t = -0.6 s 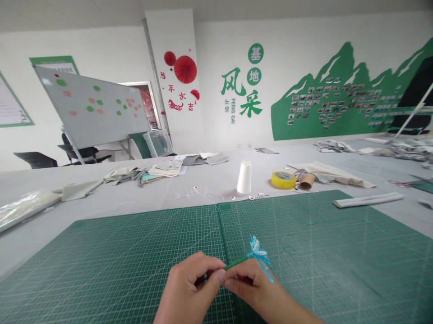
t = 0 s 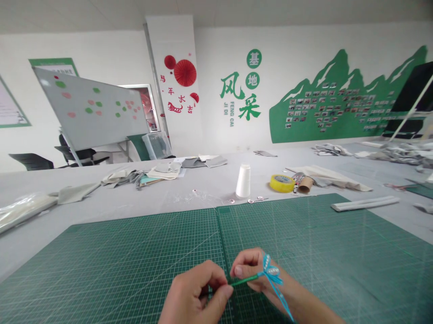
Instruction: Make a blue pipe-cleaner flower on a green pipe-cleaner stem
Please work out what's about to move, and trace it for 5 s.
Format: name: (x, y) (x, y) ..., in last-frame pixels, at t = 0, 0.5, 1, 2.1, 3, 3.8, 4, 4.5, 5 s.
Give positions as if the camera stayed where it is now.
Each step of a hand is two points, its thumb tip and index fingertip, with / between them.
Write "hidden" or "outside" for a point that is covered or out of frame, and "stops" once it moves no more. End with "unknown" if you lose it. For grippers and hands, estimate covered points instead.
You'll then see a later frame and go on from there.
blue flower with green stem: (261, 274) (264, 289) (261, 288) (234, 248) (249, 259) (263, 297) (253, 287) (235, 252) (233, 243)
left hand: (222, 287)/(226, 297) (218, 302)/(224, 305) (215, 296)/(224, 304) (204, 265)/(209, 275) (215, 273)/(217, 285) (221, 297)/(230, 308) (215, 288)/(220, 303) (205, 268)/(211, 274) (205, 264)/(209, 270)
right hand: (233, 269)/(234, 280) (228, 262)/(231, 267) (228, 258)/(231, 265) (239, 288)/(237, 302) (226, 264)/(229, 271) (229, 262)/(233, 268) (232, 264)/(235, 276) (236, 286)/(242, 300) (230, 279)/(230, 291)

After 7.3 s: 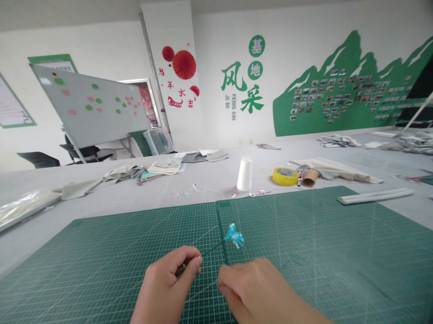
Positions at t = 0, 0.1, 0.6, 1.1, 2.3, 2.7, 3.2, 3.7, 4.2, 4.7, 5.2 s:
blue flower with green stem: (225, 238) (225, 238) (230, 241) (260, 290) (221, 268) (228, 239) (228, 237) (260, 279) (271, 308) (265, 301) (223, 280)
left hand: (199, 256)/(201, 270) (199, 257)/(201, 270) (203, 260)/(205, 274) (217, 292)/(221, 310) (206, 270)/(212, 280) (199, 260)/(203, 261) (200, 259)/(204, 261) (217, 284)/(222, 298) (224, 300)/(229, 315) (220, 298)/(224, 314) (209, 281)/(211, 302)
right hand: (231, 288)/(232, 298) (231, 285)/(233, 296) (224, 273)/(229, 283) (223, 263)/(228, 269) (228, 266)/(232, 283) (228, 292)/(234, 309) (224, 280)/(226, 294) (222, 267)/(225, 272) (225, 267)/(227, 272) (225, 261)/(230, 269) (227, 270)/(232, 284)

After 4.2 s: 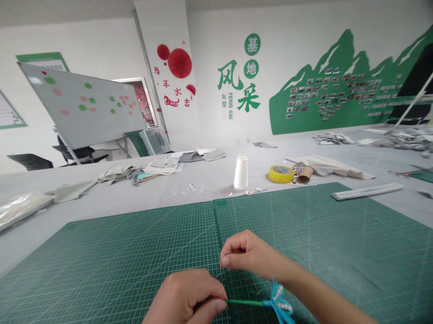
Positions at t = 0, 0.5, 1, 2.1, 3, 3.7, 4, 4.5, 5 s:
blue flower with green stem: (265, 303) (260, 297) (218, 278) (231, 243) (262, 303) (219, 278) (237, 253) (225, 239) (237, 249)
left hand: (219, 298)/(223, 312) (215, 296)/(219, 311) (204, 280)/(207, 300) (200, 263)/(204, 274) (216, 296)/(219, 319) (203, 279)/(205, 299) (199, 270)/(205, 282) (196, 260)/(201, 263) (203, 269)/(207, 282)
right hand: (220, 265)/(222, 270) (220, 259)/(225, 267) (222, 268)/(226, 281) (215, 271)/(216, 284) (221, 260)/(225, 268) (224, 272)/(232, 289) (226, 286)/(237, 301) (226, 287)/(224, 295) (215, 273)/(216, 282)

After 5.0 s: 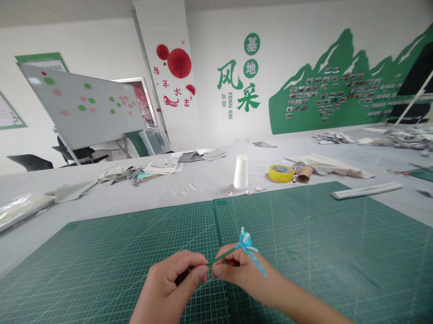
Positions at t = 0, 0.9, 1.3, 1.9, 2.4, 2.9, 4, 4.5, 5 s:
blue flower with green stem: (237, 248) (258, 301) (219, 278) (224, 238) (226, 237) (240, 250) (258, 295) (225, 239) (230, 238)
left hand: (204, 267)/(207, 280) (216, 292)/(218, 313) (205, 277)/(209, 298) (195, 260)/(201, 261) (199, 258)/(204, 268) (207, 267)/(210, 283) (209, 288)/(213, 310) (201, 258)/(205, 270) (208, 261)/(211, 269)
right hand: (215, 272)/(216, 281) (220, 265)/(224, 272) (223, 270)/(227, 283) (230, 285)/(236, 294) (223, 271)/(222, 283) (218, 269)/(221, 274) (223, 266)/(223, 274) (222, 283)/(231, 298) (230, 271)/(233, 282)

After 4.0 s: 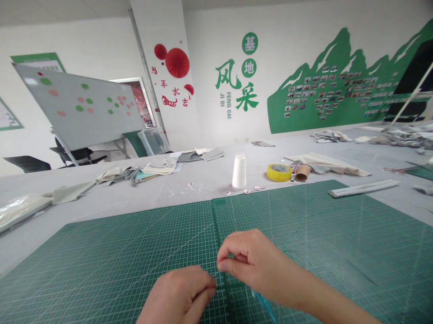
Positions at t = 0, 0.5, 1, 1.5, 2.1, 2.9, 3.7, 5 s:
blue flower with green stem: (255, 293) (222, 238) (227, 237) (244, 245) (248, 239) (264, 278) (267, 299) (234, 238)
left hand: (207, 288)/(211, 309) (199, 258)/(202, 269) (205, 261)/(209, 269) (211, 265)/(215, 275) (227, 258)/(234, 263) (226, 290)/(230, 294) (223, 280)/(232, 289) (209, 254)/(214, 262)
right hand: (220, 265)/(220, 273) (219, 282)/(228, 297) (228, 270)/(231, 281) (258, 221)/(253, 221) (224, 278)/(218, 262) (230, 278)/(235, 278) (236, 273)/(238, 276) (233, 272)/(233, 289)

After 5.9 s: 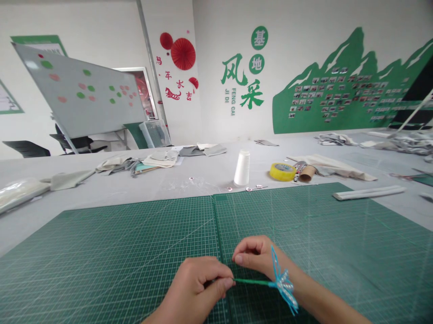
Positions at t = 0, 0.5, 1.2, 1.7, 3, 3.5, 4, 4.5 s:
blue flower with green stem: (270, 284) (270, 319) (245, 254) (242, 243) (269, 320) (230, 285) (243, 246) (245, 242)
left hand: (229, 276)/(230, 299) (226, 295)/(219, 320) (209, 259)/(212, 275) (211, 252)/(214, 267) (216, 307)/outside (208, 284)/(209, 304) (208, 254)/(209, 275) (213, 257)/(215, 275)
right hand: (232, 259)/(234, 265) (237, 268)/(240, 273) (241, 280)/(236, 294) (239, 281)/(233, 295) (235, 276)/(239, 281) (240, 276)/(238, 290) (239, 285)/(234, 304) (237, 277)/(233, 295)

